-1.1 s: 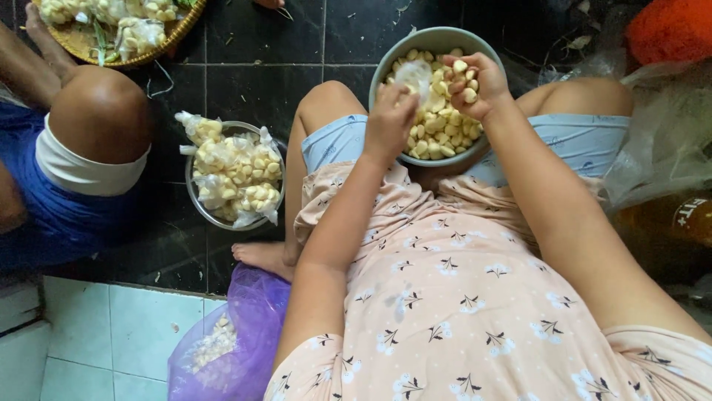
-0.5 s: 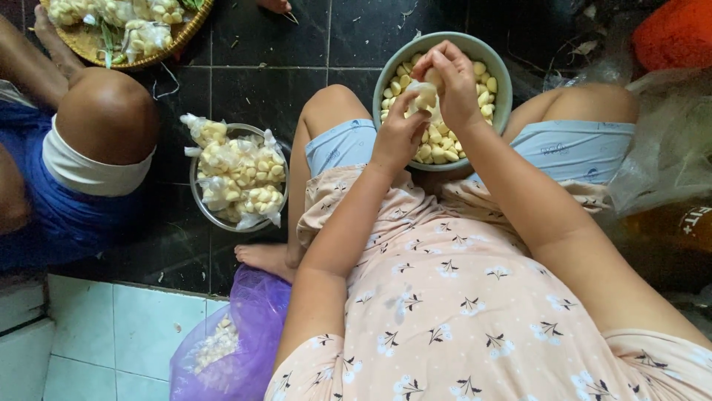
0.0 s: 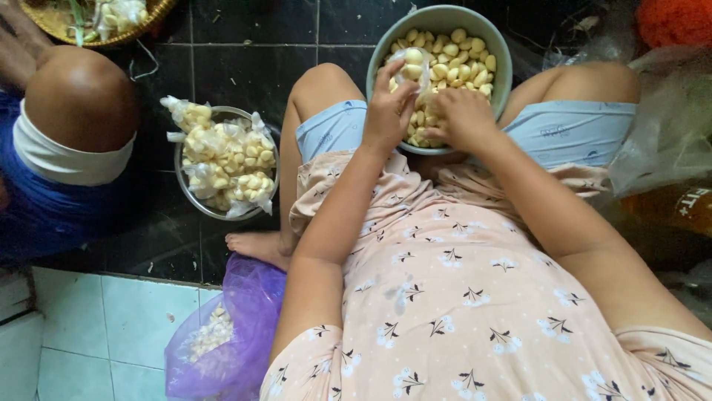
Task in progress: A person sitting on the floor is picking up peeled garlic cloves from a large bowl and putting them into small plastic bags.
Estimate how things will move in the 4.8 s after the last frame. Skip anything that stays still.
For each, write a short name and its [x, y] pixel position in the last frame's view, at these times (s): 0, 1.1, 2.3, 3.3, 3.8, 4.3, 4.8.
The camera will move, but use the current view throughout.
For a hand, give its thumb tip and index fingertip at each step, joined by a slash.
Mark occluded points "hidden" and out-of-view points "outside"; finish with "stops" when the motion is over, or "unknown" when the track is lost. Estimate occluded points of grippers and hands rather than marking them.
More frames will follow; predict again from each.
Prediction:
small clear plastic bag of garlic: [413, 70] [410, 74] [416, 84] [428, 79] [432, 87] [469, 89] [439, 126]
left hand: [414, 93]/[417, 90] [413, 96]/[412, 96] [419, 104]/[423, 99] [410, 106]/[418, 100] [425, 80]/[425, 43] [432, 138]/[432, 139] [405, 146]/[421, 168]
right hand: [420, 134]/[433, 99] [422, 104]/[436, 103] [429, 40]/[428, 49] [441, 56]/[451, 61] [419, 71]/[420, 74] [556, 67]/[584, 31] [410, 174]/[423, 165]

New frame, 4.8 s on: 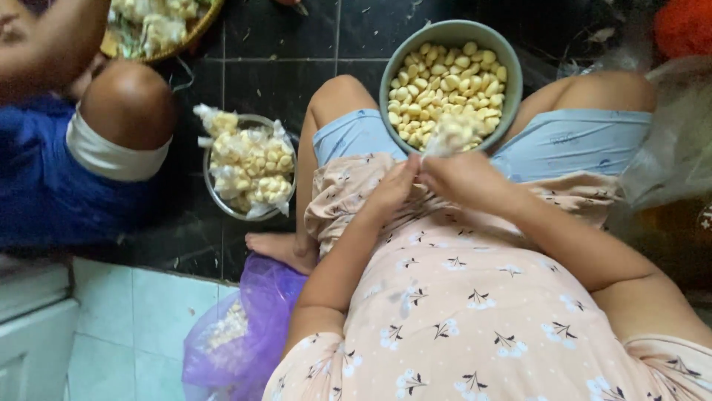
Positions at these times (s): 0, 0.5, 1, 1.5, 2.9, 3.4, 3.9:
small clear plastic bag of garlic: [453, 135] [443, 140] [451, 161] [449, 149] [281, 145] [266, 184] [282, 196]
left hand: [417, 153]/[433, 175] [426, 151]/[423, 150] [442, 171]/[443, 167] [423, 155]/[430, 139] [255, 160]/[261, 151] [269, 183]/[259, 181] [277, 214]/[259, 223]
right hand: [423, 181]/[436, 172] [445, 155]/[450, 150] [435, 149]/[443, 140] [431, 150]/[431, 142] [433, 152]/[431, 129] outside outside

